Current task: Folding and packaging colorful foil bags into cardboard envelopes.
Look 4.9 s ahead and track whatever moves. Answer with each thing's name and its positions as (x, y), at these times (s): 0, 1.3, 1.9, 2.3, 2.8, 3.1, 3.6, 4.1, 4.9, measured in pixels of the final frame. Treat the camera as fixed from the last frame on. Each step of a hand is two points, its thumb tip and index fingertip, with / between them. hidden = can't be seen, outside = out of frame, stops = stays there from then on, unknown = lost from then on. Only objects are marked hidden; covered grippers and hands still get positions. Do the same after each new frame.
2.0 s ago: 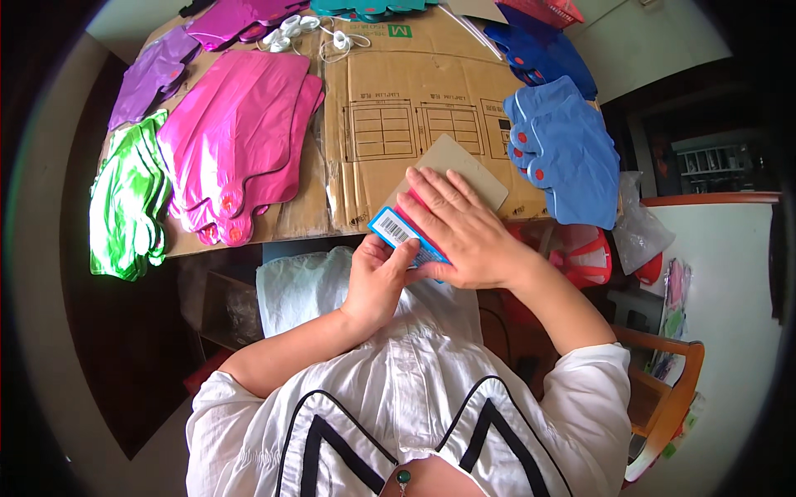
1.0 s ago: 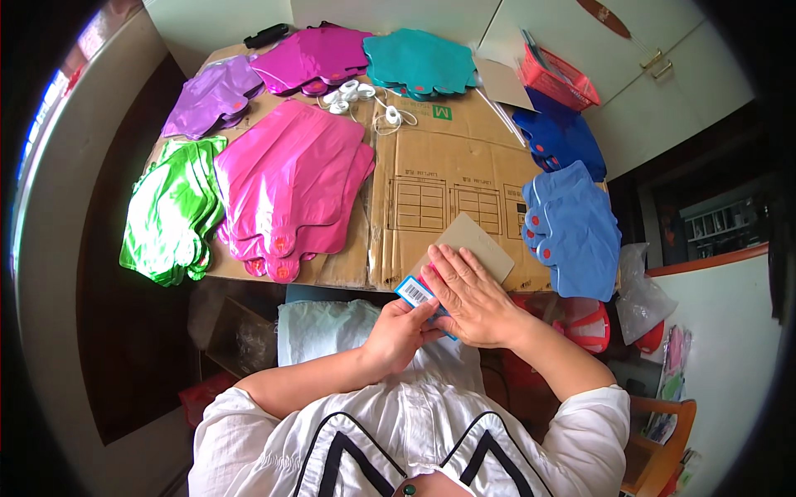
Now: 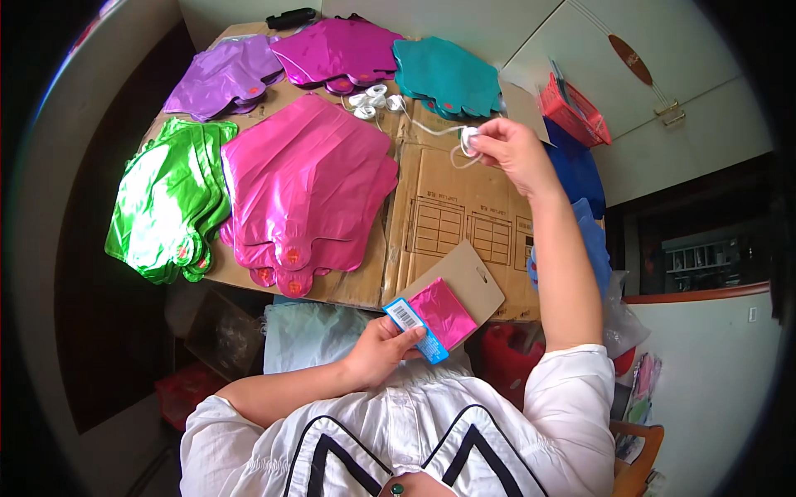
barcode backing card with folded pink foil: (445, 301) (445, 304) (448, 304) (449, 304) (446, 304) (446, 318) (441, 319) (438, 313) (442, 288)
small white ribbon coil: (469, 140) (462, 199) (492, 194) (494, 213) (503, 240) (477, 307) hidden hidden hidden
right hand: (472, 137)/(471, 137) (473, 193)/(482, 182) (490, 190)/(494, 195) (495, 225)/(494, 209) (499, 232)/(500, 232) (477, 305)/(477, 302) (456, 329)/(443, 326) (458, 326)/(446, 335) (422, 351)/(422, 294)

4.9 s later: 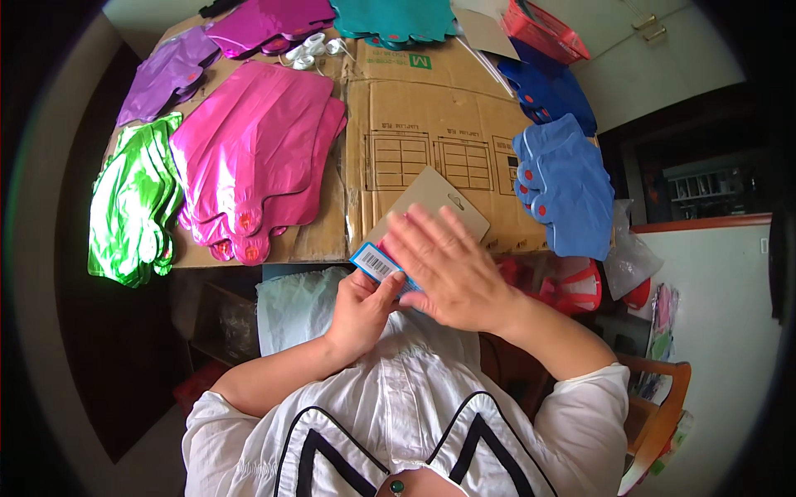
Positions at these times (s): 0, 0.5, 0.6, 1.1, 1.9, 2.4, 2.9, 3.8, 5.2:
barcode backing card with folded pink foil: (420, 229) (419, 228) (421, 227) (420, 229) (417, 230) (405, 236) (399, 238) (392, 251) (399, 262)
plain brown cardboard card: (485, 32) (485, 32) (485, 32) (485, 32) (485, 32) (485, 32) (493, 22) (524, 61) (524, 61)
clear plastic sleeve with printed text: hidden hidden hidden hidden hidden hidden hidden (463, 28) (427, 138)
left hand: (397, 272)/(406, 266) (395, 267)/(404, 256) (397, 269)/(405, 257) (394, 271)/(405, 266) (394, 269)/(404, 264) (382, 274)/(393, 265) (374, 281)/(384, 265) (365, 293)/(369, 287) (369, 305)/(380, 292)
right hand: (408, 303)/(391, 236) (401, 303)/(383, 231) (402, 303)/(383, 232) (402, 292)/(381, 230) (400, 296)/(379, 235) (486, 118)/(482, 96) (528, 44)/(531, 47) (460, 30)/(469, 34) (454, 156)/(461, 134)

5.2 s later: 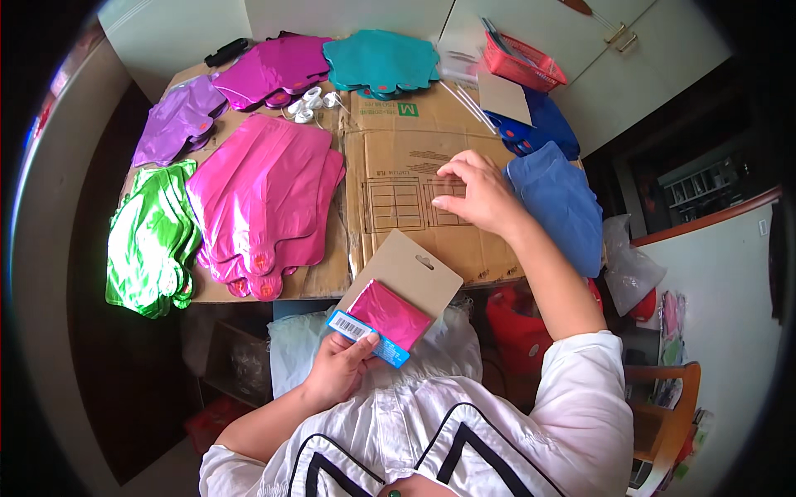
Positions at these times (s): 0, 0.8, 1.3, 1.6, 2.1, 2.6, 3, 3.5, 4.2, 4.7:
barcode backing card with folded pink foil: (398, 296) (398, 280) (397, 271) (396, 271) (404, 273) (410, 287) (433, 288) (452, 288) (441, 278) (449, 280)
left hand: (373, 335)/(382, 324) (382, 320)/(393, 313) (389, 311)/(400, 305) (385, 309)/(395, 304) (399, 311)/(406, 309) (390, 320)/(397, 323) (416, 331)/(421, 331) (399, 201)/(402, 189) (403, 210)/(399, 201) (410, 225)/(411, 222)
right hand: (442, 196)/(447, 175) (426, 313)/(436, 319) (395, 309)/(373, 260) (393, 311)/(373, 258) (433, 316)/(420, 312) (438, 319)/(426, 325) (449, 318)/(442, 321) (485, 303)/(485, 309) (473, 287)/(475, 293) (475, 301)/(471, 312)

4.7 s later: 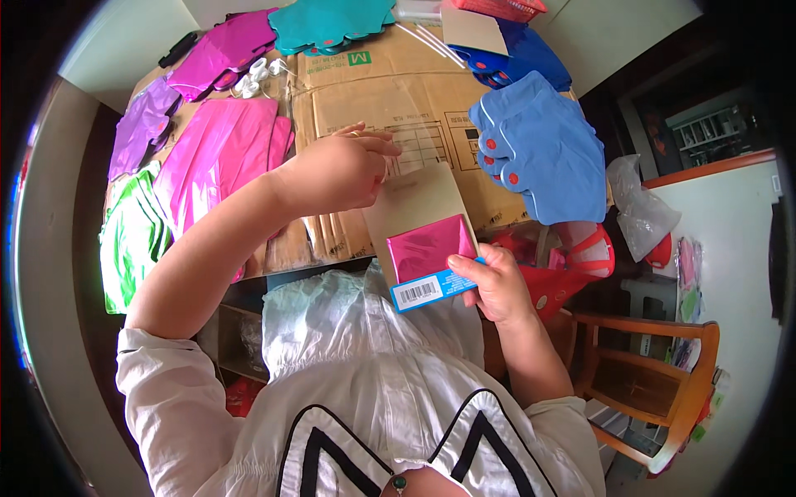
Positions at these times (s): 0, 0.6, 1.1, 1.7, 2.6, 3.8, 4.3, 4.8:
barcode backing card with folded pink foil: (423, 235) (410, 261) (409, 277) (403, 252) (386, 256) (375, 251) (378, 241) (380, 240)
clear plastic sleeve with printed text: (386, 133) (375, 157) (378, 166) (374, 174) (367, 192) (358, 192) (367, 201) (371, 195)
left hand: (370, 180)/(370, 176) (362, 208)/(362, 202) (352, 219)/(355, 212) (358, 224)/(356, 222) (355, 258)/(362, 246) (363, 257)/(367, 240) (345, 298)/(343, 280) (365, 264)/(378, 258)
right hand: (454, 256)/(453, 269) (439, 277)/(437, 287) (450, 285)/(454, 293) (432, 275)/(431, 287) (410, 276)/(409, 273) (402, 267)/(403, 263) (405, 258)/(411, 264) (407, 297)/(402, 283)

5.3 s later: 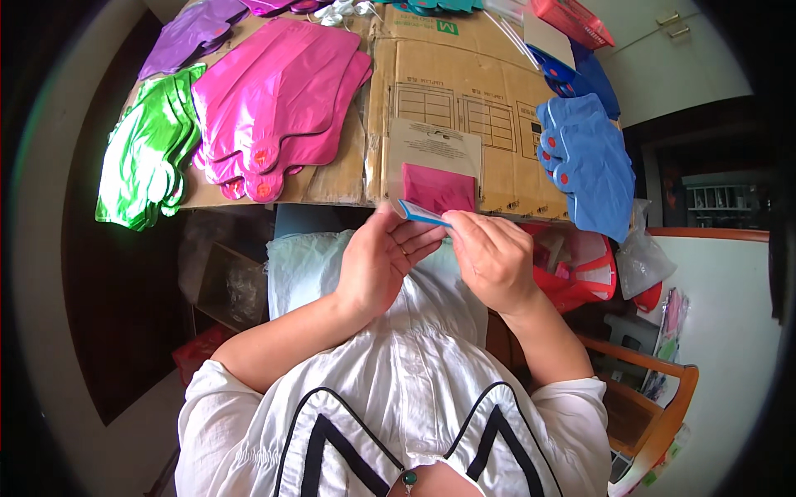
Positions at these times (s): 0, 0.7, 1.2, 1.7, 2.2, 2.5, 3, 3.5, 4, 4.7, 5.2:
barcode backing card with folded pink foil: (433, 175) (425, 170) (441, 186) (441, 184) (438, 181) (439, 177) (444, 185) (445, 177) stops
clear plastic sleeve with printed text: (437, 139) (425, 145) (442, 159) (441, 177) (439, 174) (439, 177) (444, 185) (445, 177) stops
left hand: (387, 206)/(420, 211) (386, 227)/(404, 215) (406, 230)/(419, 231) (402, 225)/(409, 236) (404, 234)/(409, 237) (418, 237)/(425, 238) (400, 111)/(388, 115) (452, 109)/(441, 112) (443, 100)/(433, 113) stops
right hand: (459, 232)/(455, 212) (444, 234)/(440, 213) (478, 235)/(488, 219) (471, 231)/(462, 242) (467, 242)/(461, 242) (469, 237)/(461, 238) (471, 240)/(463, 232) (464, 242)/(452, 237) (472, 233)/(464, 228) (463, 239)/(453, 231) (463, 238)/(455, 232)

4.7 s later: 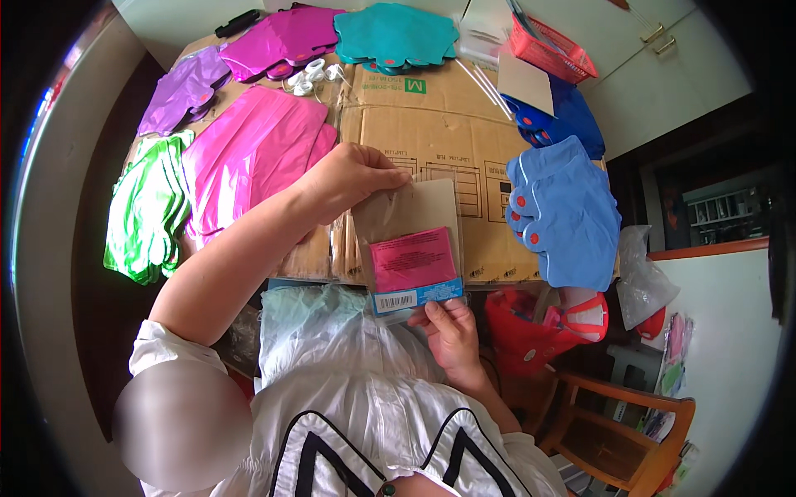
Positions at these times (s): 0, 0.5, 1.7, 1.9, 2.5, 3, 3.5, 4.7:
barcode backing card with folded pink foil: (409, 246) (410, 245) (408, 253) (410, 252) (410, 257) (406, 263) (411, 260) (408, 256)
clear plastic sleeve with printed text: (409, 247) (410, 246) (408, 255) (410, 254) (409, 260) stops
left hand: (403, 173)/(398, 184) (399, 171)/(395, 183) (402, 175)/(402, 192) (397, 175)/(400, 194) (398, 207)/(410, 182) (405, 200)/(397, 208) (395, 183)/(396, 185) (393, 237)/(414, 228)
right hand: (431, 305)/(422, 297) (432, 303)/(424, 297) (431, 309)/(425, 303) (432, 309)/(428, 303) (420, 314)/(415, 309) (417, 317)/(409, 313) (425, 318)/(419, 309) (425, 309)/(414, 302)

